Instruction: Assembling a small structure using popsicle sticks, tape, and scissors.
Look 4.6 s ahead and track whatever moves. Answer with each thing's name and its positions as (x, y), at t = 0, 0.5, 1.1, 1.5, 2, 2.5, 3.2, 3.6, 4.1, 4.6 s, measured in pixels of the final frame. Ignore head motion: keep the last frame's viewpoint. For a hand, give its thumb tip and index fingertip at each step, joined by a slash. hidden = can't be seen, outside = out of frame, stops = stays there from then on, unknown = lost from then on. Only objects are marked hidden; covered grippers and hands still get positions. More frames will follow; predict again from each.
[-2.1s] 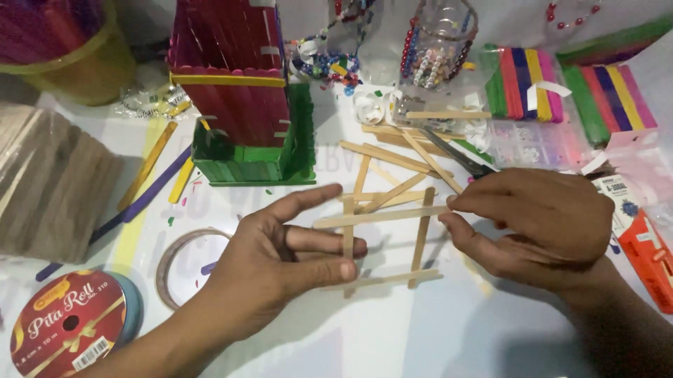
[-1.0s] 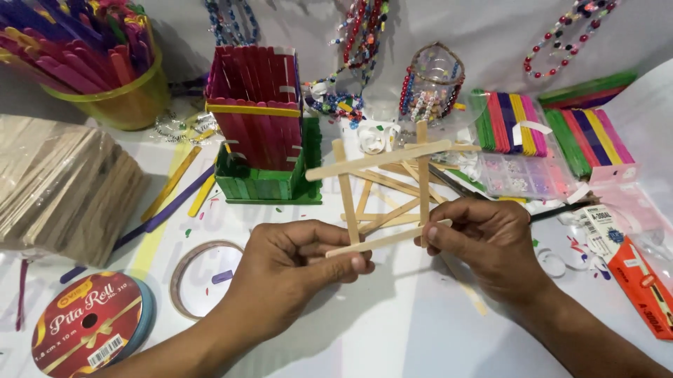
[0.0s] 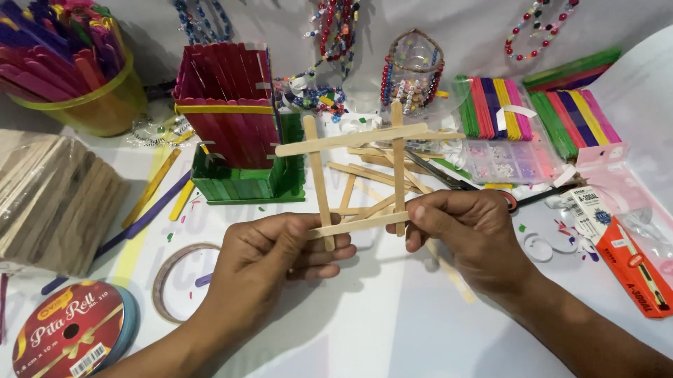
square frame of four plain popsicle sticks: (361, 184) (357, 189) (357, 188) (363, 188) (367, 203) (353, 223) (369, 275) (359, 277) (365, 265) (358, 224)
left hand: (306, 226)/(333, 219) (330, 244)/(338, 236) (329, 241)/(339, 227) (315, 236)/(338, 221) (332, 247)/(335, 246) (315, 226)/(326, 230) (332, 247)/(334, 245) (323, 240)/(324, 242) (316, 233)/(318, 187) (325, 241)/(329, 223)
right hand: (414, 212)/(404, 217) (408, 216)/(398, 217) (416, 217)/(403, 222) (406, 221)/(403, 217) (397, 237)/(400, 240) (390, 252)/(392, 250) (403, 239)/(409, 246) (420, 223)/(400, 228) (409, 221)/(408, 219) (402, 254)/(391, 238)

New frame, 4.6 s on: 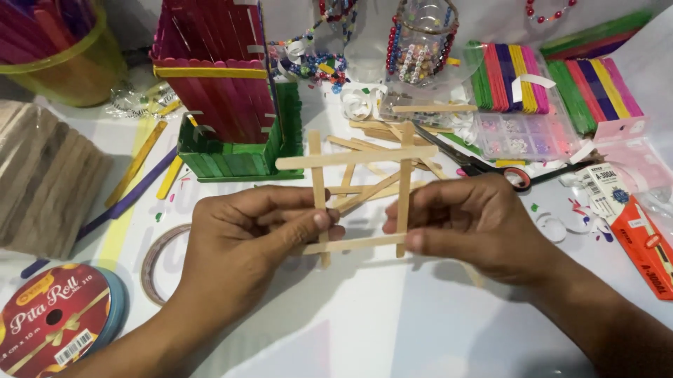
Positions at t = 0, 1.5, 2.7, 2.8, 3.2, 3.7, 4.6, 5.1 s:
square frame of four plain popsicle sticks: (362, 202) (373, 183) stops
left hand: (325, 221)/(330, 201) (333, 233)/(347, 209) (338, 234)/(342, 234) (338, 235)/(341, 234) (342, 236)/(343, 238) stops
right hand: (409, 234)/(397, 217) (398, 242)/(396, 234) (397, 234)/(400, 230) stops

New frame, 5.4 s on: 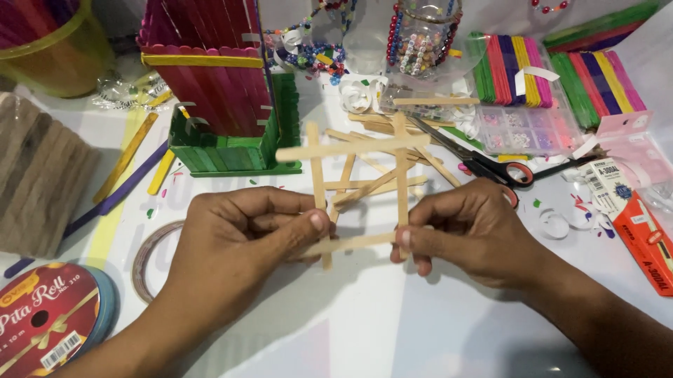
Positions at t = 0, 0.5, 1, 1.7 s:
square frame of four plain popsicle sticks: (362, 196) (355, 277) (348, 296) (348, 296)
left hand: (324, 219)/(327, 209) (332, 273)/(321, 285) (313, 258)/(306, 238) (305, 248)/(278, 261)
right hand: (399, 241)/(405, 253) (456, 335)/(465, 316) (459, 205)/(458, 191) (447, 244)/(464, 240)

